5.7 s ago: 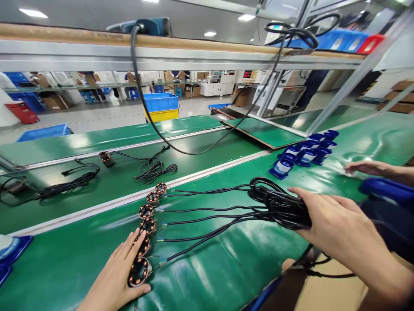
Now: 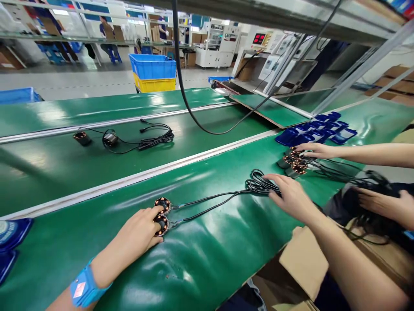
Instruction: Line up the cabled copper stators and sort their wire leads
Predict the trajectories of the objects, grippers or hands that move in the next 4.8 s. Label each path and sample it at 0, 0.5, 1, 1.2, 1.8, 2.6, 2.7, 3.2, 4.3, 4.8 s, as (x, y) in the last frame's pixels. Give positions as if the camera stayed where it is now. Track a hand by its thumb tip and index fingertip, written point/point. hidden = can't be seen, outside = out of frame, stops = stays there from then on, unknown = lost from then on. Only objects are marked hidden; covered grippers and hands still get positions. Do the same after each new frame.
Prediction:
pair of cabled copper stators: (109, 138) (109, 138) (109, 138) (109, 138) (109, 138) (109, 138) (109, 138) (162, 126) (144, 125) (141, 147)
left hand: (160, 237)/(158, 234) (162, 238)/(159, 233) (164, 238)/(161, 235) (164, 238)/(160, 236) (164, 238)/(160, 238) (142, 130)/(138, 128) (148, 128)/(143, 126) (168, 139)/(166, 131) (138, 146)/(134, 146) (139, 181)/(135, 180)
right hand: (268, 190)/(262, 179) (181, 218)/(181, 227) (184, 213)/(181, 215) (182, 197)/(177, 199) (175, 200)/(174, 206) (154, 152)/(153, 141) (152, 153)/(152, 141) (172, 154)/(168, 150) (203, 133)/(202, 131) (268, 149)/(271, 146)

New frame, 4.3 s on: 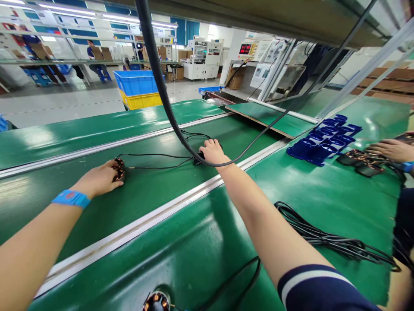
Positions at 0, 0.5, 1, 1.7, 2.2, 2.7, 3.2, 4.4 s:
pair of cabled copper stators: (118, 170) (93, 259) (171, 266) (154, 264) (154, 265) (156, 259) (157, 263) (162, 262)
left hand: (122, 183)/(117, 182) (117, 256)/(113, 246) (168, 270)/(165, 263) (149, 289)/(172, 282) (156, 282)/(171, 278) (156, 245)/(165, 240) (157, 248)/(163, 238) (177, 223)/(175, 233)
right hand: (204, 154)/(203, 152) (304, 181)/(305, 176) (347, 212)/(348, 202) (174, 261)/(180, 275) (175, 264)/(177, 264) (171, 234)/(174, 236) (180, 238)/(175, 232) (175, 231)/(179, 237)

